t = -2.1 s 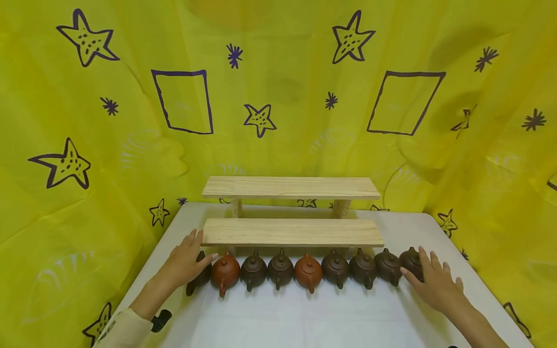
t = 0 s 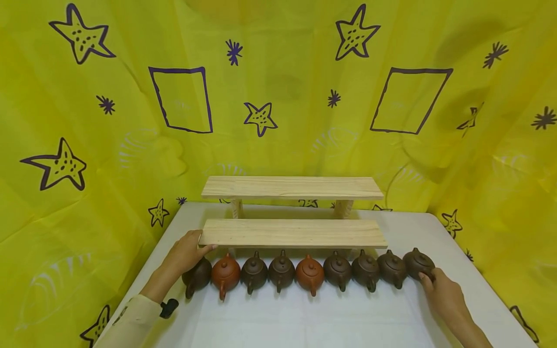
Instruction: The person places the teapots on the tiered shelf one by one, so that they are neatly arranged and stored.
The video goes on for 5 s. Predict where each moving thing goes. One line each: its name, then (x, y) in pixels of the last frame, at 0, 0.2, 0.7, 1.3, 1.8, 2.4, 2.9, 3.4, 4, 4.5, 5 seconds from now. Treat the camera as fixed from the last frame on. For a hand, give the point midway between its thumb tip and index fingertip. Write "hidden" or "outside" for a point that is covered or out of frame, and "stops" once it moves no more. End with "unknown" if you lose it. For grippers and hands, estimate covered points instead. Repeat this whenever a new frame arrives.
dark brown clay teapot: (419, 265) (419, 261) (419, 225) (392, 191) (374, 183) (365, 182) stops
right hand: (432, 278) (432, 273) (432, 241) (405, 206) (385, 193) (374, 189) (374, 193) (385, 211) (401, 265) (400, 285) (400, 285)

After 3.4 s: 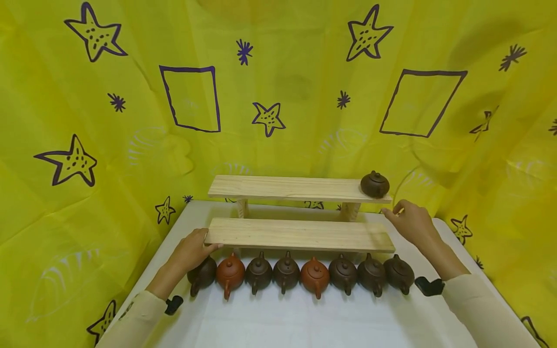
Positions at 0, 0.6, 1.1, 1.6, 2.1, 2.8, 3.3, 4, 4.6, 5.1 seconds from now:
dark brown clay teapot: (399, 273) (399, 273) (399, 273) (399, 272) (399, 272) (401, 268) (412, 248) (401, 230) (373, 206) (353, 188)
right hand: (393, 215) (409, 270) (407, 291) (408, 291) (408, 289) (412, 284) (422, 264) (412, 249) (383, 224) (363, 202)

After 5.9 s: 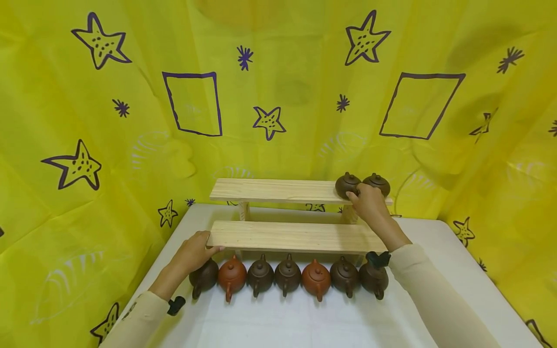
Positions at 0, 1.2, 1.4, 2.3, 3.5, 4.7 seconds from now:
right hand: (355, 196) (378, 241) (381, 260) (380, 295) (383, 295) (387, 297)

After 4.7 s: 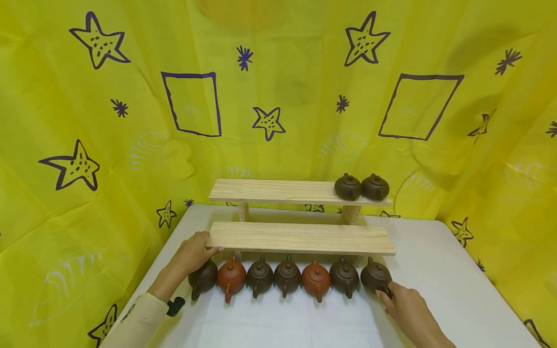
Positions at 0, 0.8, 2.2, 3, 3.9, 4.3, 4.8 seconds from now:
dark brown clay teapot: (375, 276) (357, 240) (322, 186) stops
right hand: (387, 298) (367, 261) (329, 199) (328, 198) (355, 258) (357, 284) (352, 297)

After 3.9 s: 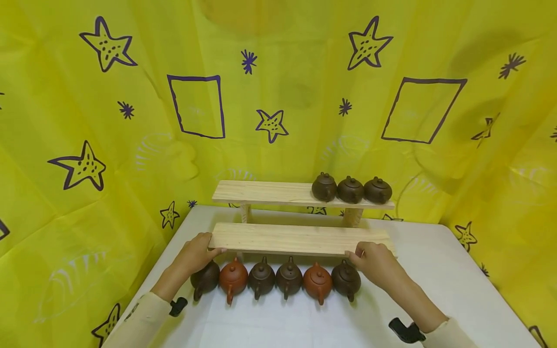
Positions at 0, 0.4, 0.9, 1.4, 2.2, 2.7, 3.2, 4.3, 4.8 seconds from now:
dark brown clay teapot: (346, 279) (346, 279) (346, 279) (346, 279) (345, 278) (346, 278) (347, 280) (318, 235) (304, 206)
right hand: (356, 261) (359, 287) (354, 300) (354, 301) (353, 301) (356, 299) (359, 302) (330, 256) (312, 225)

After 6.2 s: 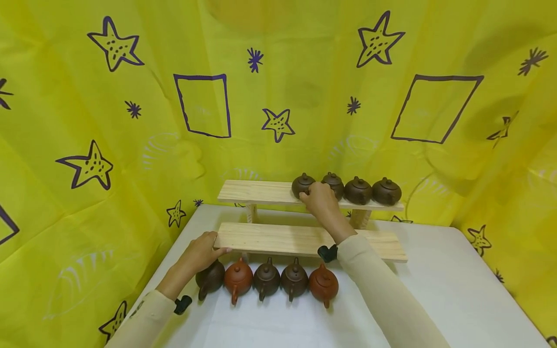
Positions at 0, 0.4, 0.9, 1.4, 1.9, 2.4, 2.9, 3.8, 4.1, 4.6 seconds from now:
red clay teapot: (324, 283) (324, 283) (324, 283) (324, 283) (324, 283) (324, 283) (324, 284) (323, 286) (324, 284) (313, 260)
right hand: (308, 199) (309, 202) (322, 234) (336, 278) (332, 309) (333, 308) (333, 307) (334, 308) (334, 305) (325, 283)

